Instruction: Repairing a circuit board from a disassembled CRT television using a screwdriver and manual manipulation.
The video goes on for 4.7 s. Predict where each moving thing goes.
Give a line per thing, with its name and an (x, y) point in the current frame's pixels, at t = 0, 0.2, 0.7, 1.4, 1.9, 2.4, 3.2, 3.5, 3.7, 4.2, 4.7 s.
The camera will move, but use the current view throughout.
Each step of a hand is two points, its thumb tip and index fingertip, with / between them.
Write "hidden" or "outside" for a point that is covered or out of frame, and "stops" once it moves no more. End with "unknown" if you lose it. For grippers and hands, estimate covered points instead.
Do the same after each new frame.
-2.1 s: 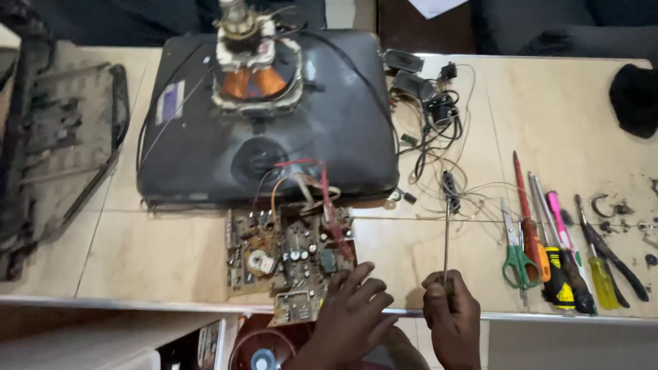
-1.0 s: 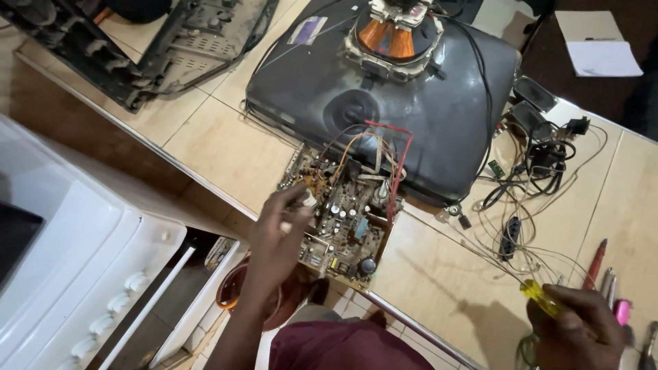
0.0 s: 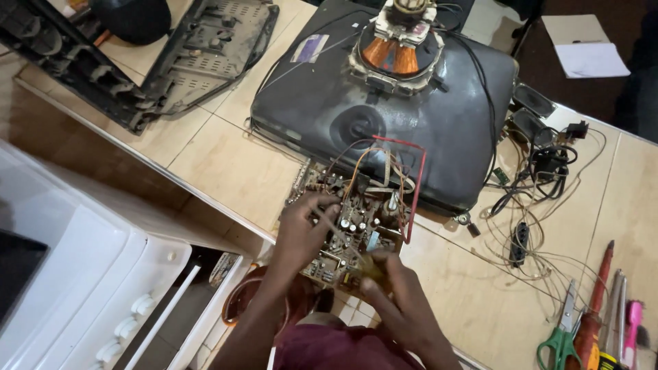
long screwdriver with translucent yellow handle: (355, 253) (390, 245) (414, 233) (410, 225) (408, 228) (408, 228) (406, 226) (409, 230) (407, 229) (407, 229) (414, 232)
left hand: (337, 208)/(338, 201) (345, 219)/(336, 200) (343, 218)/(335, 202) (335, 202)/(337, 198) (334, 204)/(336, 199) (333, 204)/(336, 200) (335, 205)/(336, 199) (324, 193)/(331, 183) (336, 178)/(337, 180) (331, 157)/(321, 130) (335, 207)/(339, 200)
right hand: (362, 280)/(361, 260) (405, 271)/(413, 254) (436, 251)/(439, 235) (432, 242)/(434, 225) (430, 246)/(433, 229) (428, 245)/(429, 229) (439, 247)/(445, 232) (452, 235)/(440, 245) (451, 236)/(439, 244) (452, 238)/(439, 243) (447, 254)/(456, 238)

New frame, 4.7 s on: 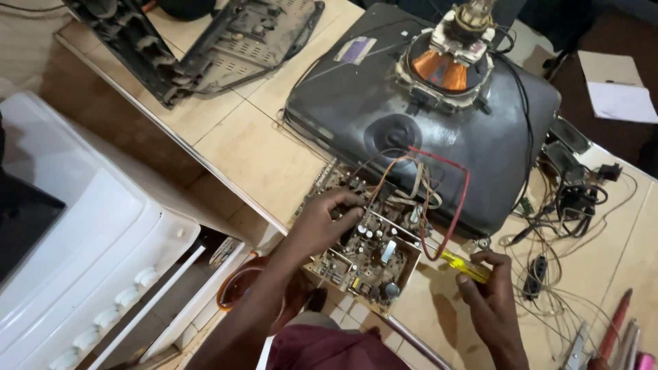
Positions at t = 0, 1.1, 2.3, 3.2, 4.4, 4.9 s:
right hand: (463, 275)/(474, 260) (477, 258)/(469, 270) (473, 264)/(476, 257) (470, 263)/(475, 257) (481, 260)/(471, 271) (467, 276)/(476, 264)

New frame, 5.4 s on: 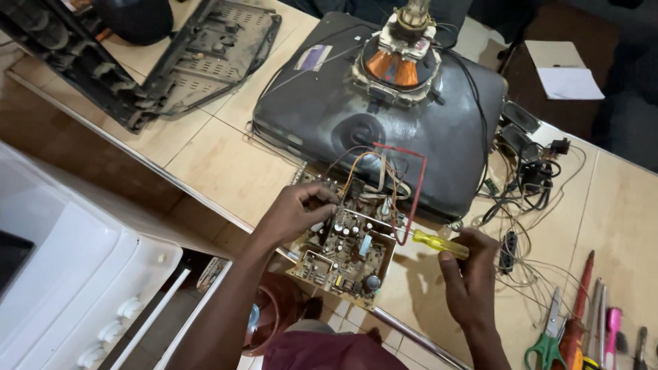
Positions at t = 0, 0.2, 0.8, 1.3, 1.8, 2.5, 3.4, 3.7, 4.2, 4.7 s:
long screwdriver with translucent yellow handle: (406, 231) (405, 232) (406, 235) (403, 237) (413, 241) (423, 261) (357, 327) (366, 295) (323, 240) (463, 245)
large tan TV main circuit board: (342, 233) (342, 233) (342, 234) (339, 233) (331, 236) (337, 234) (329, 227) (335, 226) (340, 239) (408, 284)
small CRT neck socket board with wires: hidden hidden hidden (306, 220) (306, 220) (306, 220) (312, 214) (298, 134) (319, 113) (342, 91)
left hand: (334, 208)/(337, 205) (334, 207)/(336, 205) (335, 208)/(337, 206) (294, 189)/(300, 168) (326, 256)/(321, 246) (313, 244)/(305, 226) (328, 202)/(321, 199) (300, 133)/(304, 132) (356, 74)/(357, 63) (342, 96)/(352, 66)
right hand: (447, 253)/(462, 231) (451, 245)/(442, 237) (444, 254)/(449, 234) (430, 256)/(433, 242) (441, 260)/(443, 246) (453, 279)/(448, 273) (331, 290)/(338, 288) (341, 279)/(350, 267) (341, 256)/(348, 249) (436, 269)/(443, 278)

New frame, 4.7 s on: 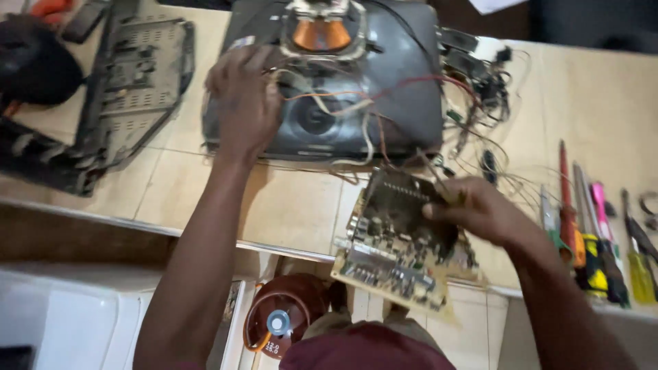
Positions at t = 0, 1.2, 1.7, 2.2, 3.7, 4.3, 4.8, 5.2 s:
long screwdriver with translucent yellow handle: (440, 183) (434, 165) (439, 200) (559, 168) (525, 301) (553, 288) (530, 272) (530, 270)
large tan TV main circuit board: (403, 238) (451, 230) (453, 238) (452, 228) (473, 241) (473, 237) (469, 235) (469, 232)
small CRT neck socket board with wires: (269, 78) (318, 167) (376, 207) stops
left hand: (272, 84)/(269, 49) (330, 188)/(289, 159) (411, 221)/(405, 199) (414, 197)/(402, 191) (469, 220)/(458, 223) (471, 209)/(469, 216) stops
right hand: (424, 215)/(433, 220) (441, 194)/(439, 195) (444, 208)/(431, 205) (529, 161)/(518, 155) (526, 276)/(515, 257) (587, 329)/(579, 299) (562, 300)/(552, 288) (565, 297)/(551, 286)

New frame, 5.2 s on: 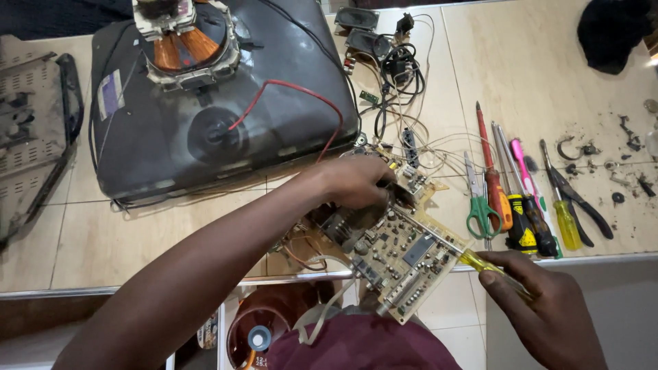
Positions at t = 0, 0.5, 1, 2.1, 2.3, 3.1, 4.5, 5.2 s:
long screwdriver with translucent yellow handle: (455, 250) (456, 247) (453, 258) (432, 258) (429, 255) (425, 253) (441, 273) (441, 264)
large tan TV main circuit board: (382, 228) (385, 227) (383, 226) (369, 219) (366, 216) (362, 224) (366, 228) (369, 225)
left hand: (387, 199)/(389, 201) (383, 198)/(388, 202) (387, 196)/(390, 202) (368, 200)/(372, 207) (381, 199)/(369, 210) (379, 205)/(380, 207) (391, 192)/(373, 212) (385, 191)/(373, 202)
right hand: (488, 272)/(478, 261) (484, 270)/(474, 256) (487, 272)/(455, 288) (453, 278)/(450, 280) (461, 259)/(434, 277) (446, 274)/(456, 259) (452, 287)/(442, 284) (467, 290)/(451, 282)

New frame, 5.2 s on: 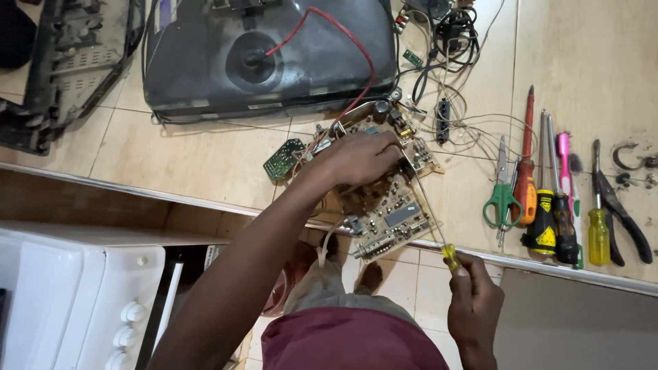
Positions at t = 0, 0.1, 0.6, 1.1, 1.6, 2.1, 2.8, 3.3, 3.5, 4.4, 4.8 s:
long screwdriver with translucent yellow handle: (442, 241) (443, 242) (425, 238) (424, 233) (426, 230) (422, 234) (425, 237) (423, 236) (422, 236) stops
large tan TV main circuit board: (376, 181) (377, 181) (379, 182) (381, 181) (381, 180) (382, 180) (381, 180) (381, 180) (379, 180) (383, 179) (393, 183)
left hand: (399, 148)/(386, 160) (400, 147)/(390, 161) (411, 145)/(393, 157) (405, 137)/(386, 154) (404, 136)/(386, 157) (408, 142)/(393, 157) (430, 260)/(441, 255) (430, 268)/(442, 259) (430, 264)/(445, 255) (434, 260)/(452, 245) (414, 154)/(391, 162)
right hand: (462, 271)/(448, 261) (460, 271)/(450, 264) (438, 266)/(437, 256) (435, 260)/(434, 252) (446, 257)/(442, 247) (430, 264)/(432, 245) (424, 274)/(461, 267) (431, 276)/(441, 276) (442, 270)/(418, 280) (440, 266)/(435, 282) (446, 264)/(413, 269)

